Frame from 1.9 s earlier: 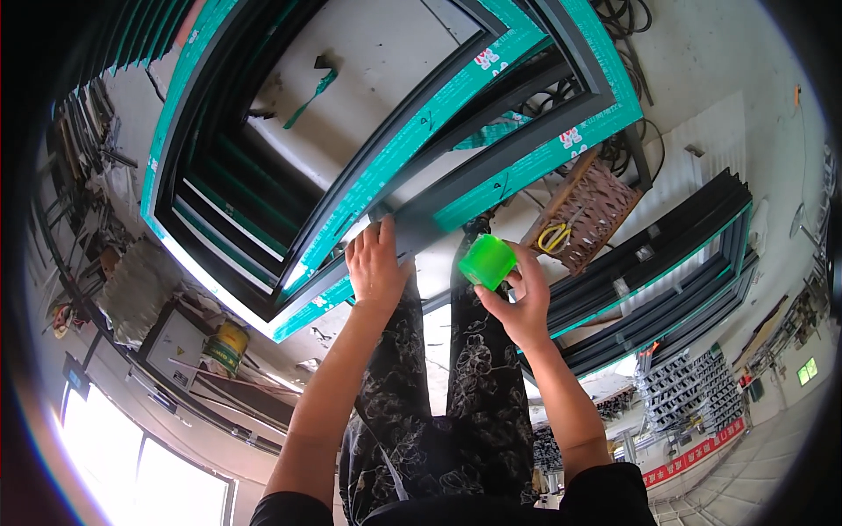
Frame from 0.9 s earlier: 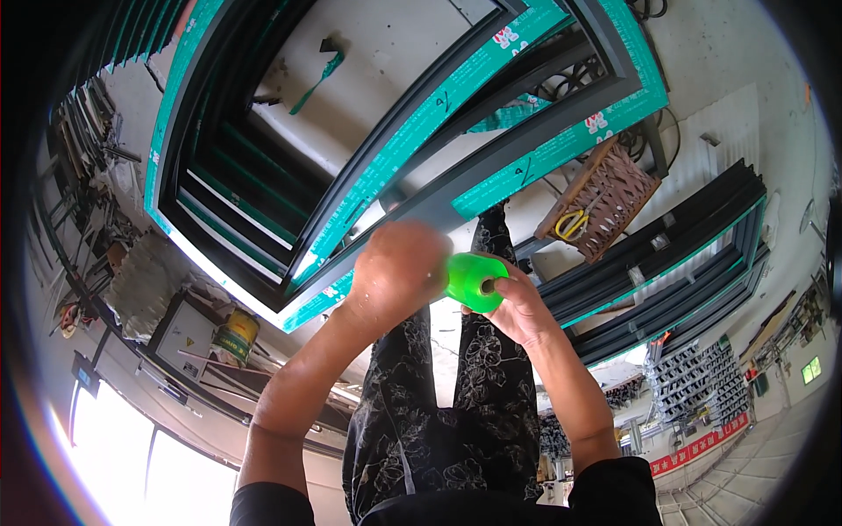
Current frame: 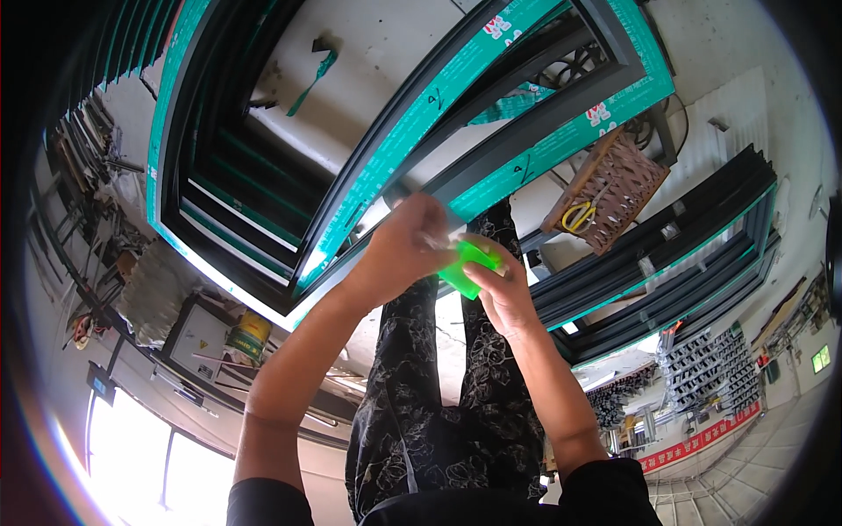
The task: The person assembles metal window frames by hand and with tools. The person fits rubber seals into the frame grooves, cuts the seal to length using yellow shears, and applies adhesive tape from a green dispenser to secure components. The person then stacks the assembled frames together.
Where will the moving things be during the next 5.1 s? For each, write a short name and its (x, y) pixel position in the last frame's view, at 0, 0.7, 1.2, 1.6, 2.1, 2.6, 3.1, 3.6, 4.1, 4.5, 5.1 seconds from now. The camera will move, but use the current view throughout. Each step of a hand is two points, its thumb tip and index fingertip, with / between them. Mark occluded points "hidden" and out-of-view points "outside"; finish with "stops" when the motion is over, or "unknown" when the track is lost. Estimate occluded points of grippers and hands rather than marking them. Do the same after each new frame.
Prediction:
green tape roll: (470, 268) (488, 269) (470, 140) (463, 184) (462, 180) (451, 181) (428, 180) (466, 268) (460, 173) (415, 194) (462, 255)
dark metal window frame with green film: (392, 85) (392, 85) (397, 86) (400, 105) (415, 117) (407, 106) (404, 112) (439, 80) stops
left hand: (448, 249)/(437, 223) (381, 190)/(384, 180) (445, 165)/(442, 162) (442, 211)/(435, 211) (460, 196)/(446, 147) (457, 208)/(447, 178) (444, 200)/(429, 169) (477, 289)/(475, 244) (455, 186)/(460, 154) (411, 191)/(408, 178) (423, 200)/(423, 188)
right hand: (468, 265)/(468, 237) (508, 260)/(485, 252) (502, 141)/(478, 139) (480, 180)/(487, 175) (499, 167)/(494, 173) (467, 260)/(467, 226) (480, 227)/(475, 214) (483, 252)/(457, 249) (480, 165)/(463, 173) (482, 233)/(468, 242) (477, 250)/(460, 248)

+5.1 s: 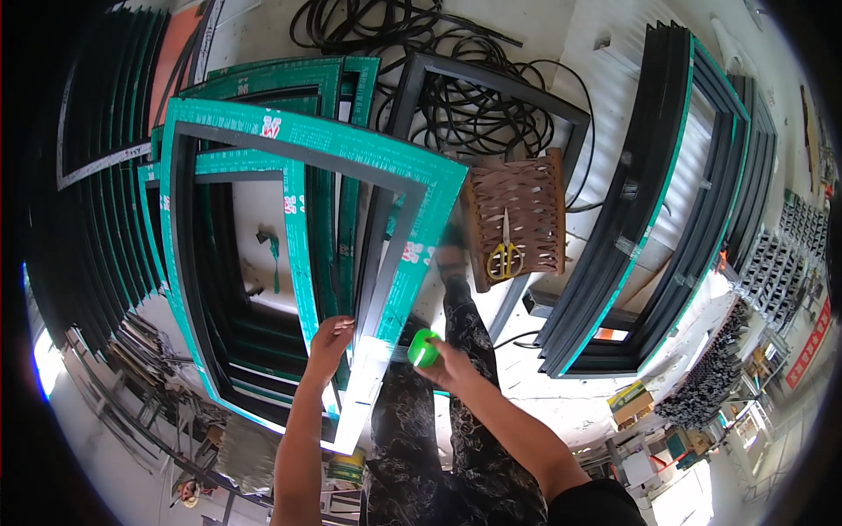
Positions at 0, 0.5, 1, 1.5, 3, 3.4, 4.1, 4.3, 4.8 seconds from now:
green tape roll: (424, 348) (367, 287) (377, 363) (412, 365) (458, 413) (426, 491) (330, 429) (300, 440) (257, 432)
dark metal window frame with green film: (286, 256) (286, 256) (286, 256) (287, 260) (321, 259) stops
left hand: (350, 330)/(352, 319) (384, 300)/(370, 275) (388, 379)/(371, 344) (412, 328)/(383, 300) (463, 356)/(447, 364) (462, 313)/(456, 312) (341, 456)/(322, 401) (294, 467)/(291, 416) (254, 438)/(244, 433)
right hand: (430, 340)/(423, 343) (373, 291)/(365, 300) (392, 359)/(390, 349) (396, 366)/(408, 351) (444, 409)/(455, 392) (420, 500)/(413, 475) (340, 445)/(331, 396) (307, 441)/(308, 405) (254, 428)/(263, 409)

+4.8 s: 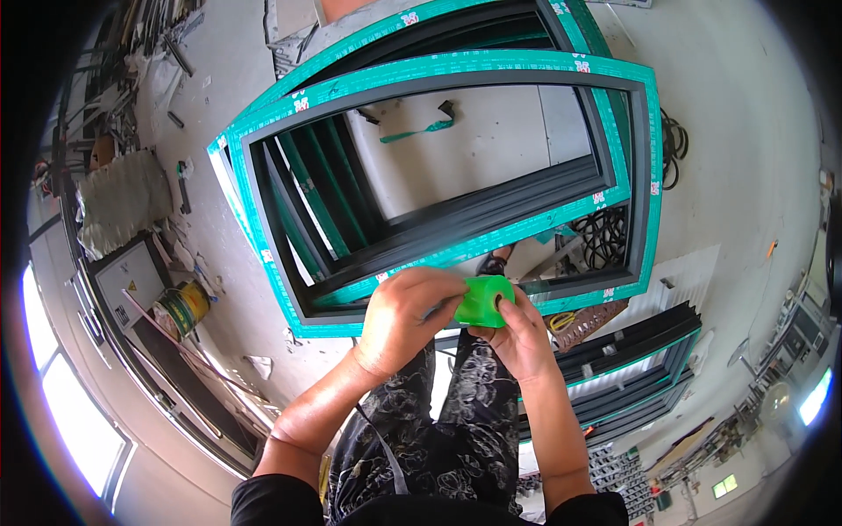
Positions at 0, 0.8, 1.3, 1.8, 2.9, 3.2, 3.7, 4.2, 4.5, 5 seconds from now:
green tape roll: (484, 301) (519, 167) (482, 109) (482, 99) (502, 232) (477, 336) (409, 483) (544, 235) (577, 229) (576, 355)
dark metal window frame with green film: (454, 188) (454, 188) (454, 188) (473, 190) (527, 262) (564, 310) (563, 328) (577, 241) (594, 235) (601, 292)
left hand: (452, 299)/(459, 286) (452, 62)/(448, 60) (430, 49)/(422, 48) (478, 57)/(444, 53) (456, 338)/(437, 280) (416, 420)/(400, 375) outside (564, 477)/(514, 495) (585, 461)/(558, 443) (588, 480)/(546, 410)
right hand: (507, 300)/(487, 280) (533, 157)/(514, 161) (497, 99)/(478, 106) (497, 92)/(474, 88) (511, 236)/(485, 230) (503, 320)/(463, 345) (414, 481)/(386, 494) (548, 240)/(530, 259) (586, 234)/(557, 257) (591, 335)/(565, 351)

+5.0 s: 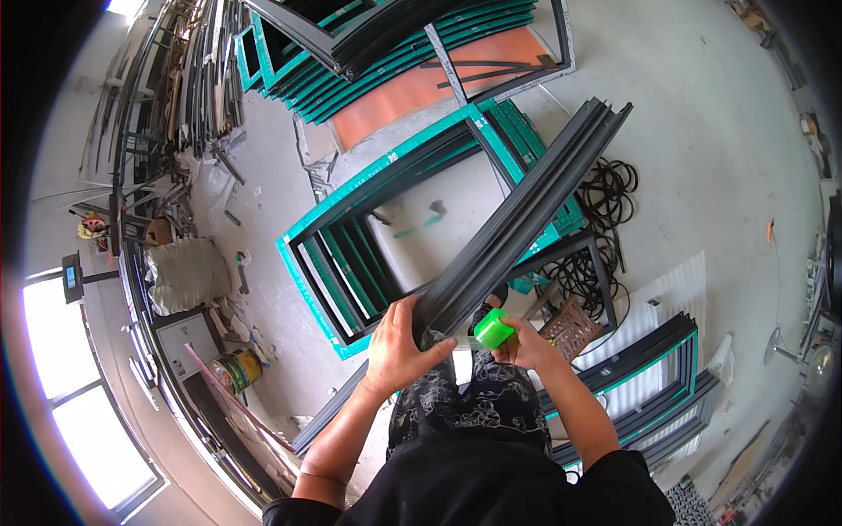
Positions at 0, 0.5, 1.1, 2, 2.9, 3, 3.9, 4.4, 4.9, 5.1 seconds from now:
green tape roll: (495, 329) (414, 304) (432, 309) (409, 314) (508, 399) (505, 395) (531, 413) (539, 382) (477, 329) (471, 325)
dark metal window frame with green film: (467, 276) (490, 291) (500, 305) (500, 305) (500, 305) (500, 305) (504, 317) (511, 333) (510, 342) (519, 342)
left hand: (451, 343)/(415, 298) (484, 376)/(444, 324) (444, 331)/(424, 284) (413, 327)/(420, 302) (501, 410)/(509, 379) (499, 409)/(505, 379) (452, 347)/(463, 318) (481, 353)/(483, 341) (490, 352)/(482, 349) (489, 355)/(459, 327)
right hand: (500, 314)/(488, 328) (426, 297)/(396, 292) (444, 303)/(413, 304) (507, 388)/(504, 390) (491, 362)/(501, 360) (513, 360)/(517, 359) (530, 422)/(511, 388) (534, 386)/(532, 363) (485, 347)/(476, 306) (482, 344)/(474, 304)

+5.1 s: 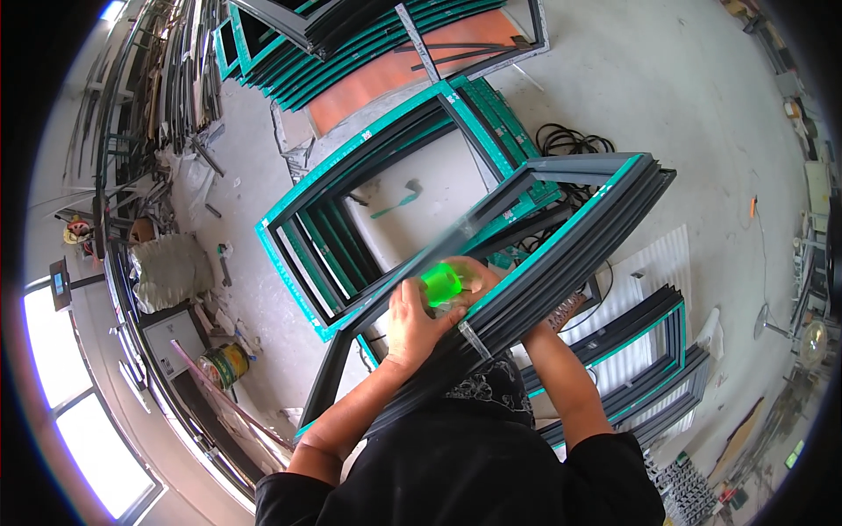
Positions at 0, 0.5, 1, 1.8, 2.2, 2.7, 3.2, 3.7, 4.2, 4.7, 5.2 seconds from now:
green tape roll: (441, 284) (433, 286) (442, 307) (508, 383) (446, 266) (473, 362) (464, 359) (455, 355) (498, 381) (445, 326) (371, 436)
dark metal window frame with green film: (480, 289) (480, 289) (480, 289) (480, 289) (480, 289) (480, 289) (483, 286) (490, 279) (504, 288) (494, 242) (461, 233)
left hand: (461, 314)/(429, 287) (454, 302)/(421, 275) (464, 330)/(436, 287) (500, 400)/(506, 356) (448, 297)/(437, 245) (480, 396)/(484, 348) (448, 307)/(455, 273) (461, 371)/(454, 320) (488, 380)/(494, 328) (447, 302)/(441, 233) (415, 256)/(408, 201)
right hand: (453, 303)/(443, 263) (452, 288)/(444, 280) (502, 348)/(495, 351) (523, 373)/(497, 370) (450, 294)/(443, 262) (507, 375)/(479, 380) (485, 322)/(476, 312) (504, 326)/(485, 332) (486, 376)/(490, 366) (437, 324)/(449, 312) (372, 429)/(374, 400)

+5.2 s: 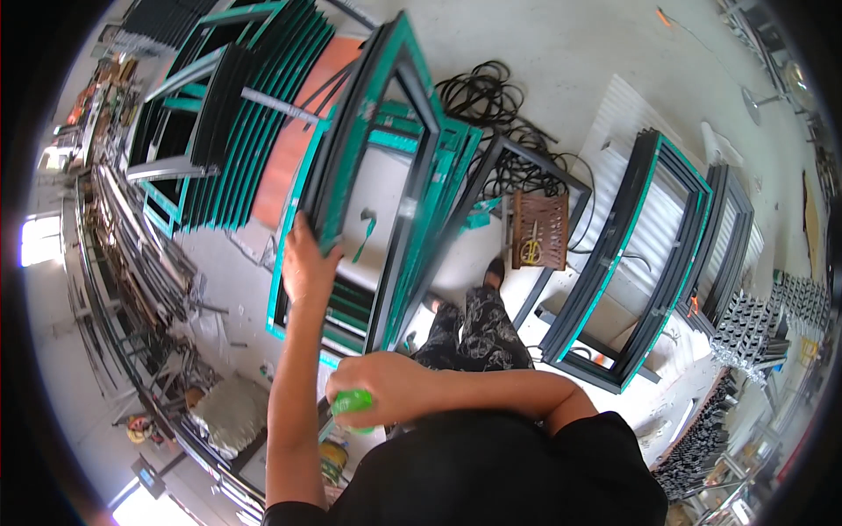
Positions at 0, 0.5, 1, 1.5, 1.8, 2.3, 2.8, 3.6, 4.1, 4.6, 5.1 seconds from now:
green tape roll: (353, 409) (542, 272) (551, 245) stops
dark metal window frame with green film: (368, 210) (387, 189) (383, 203) (397, 206) (406, 240) (418, 240) (658, 319) (716, 332) (668, 284) (654, 268) (638, 288)
left hand: (340, 250)/(303, 214) (332, 256)/(290, 225) (335, 264)/(290, 240) (395, 301)/(333, 259) (367, 364)/(352, 351) (330, 379)/(332, 374) (550, 340)/(499, 330) (742, 300)/(739, 280) (679, 230)/(676, 223) (665, 219)/(660, 210) (650, 253)/(654, 238)
right hand: (348, 401)/(345, 376) (537, 262)/(546, 261) (547, 255)/(554, 248) (449, 278)/(453, 255) (388, 256)/(406, 235) (430, 212)/(435, 202) (691, 351)/(682, 335) (669, 395)/(673, 391) (641, 317)/(641, 321) (629, 308)/(629, 307) (623, 301)/(623, 305)

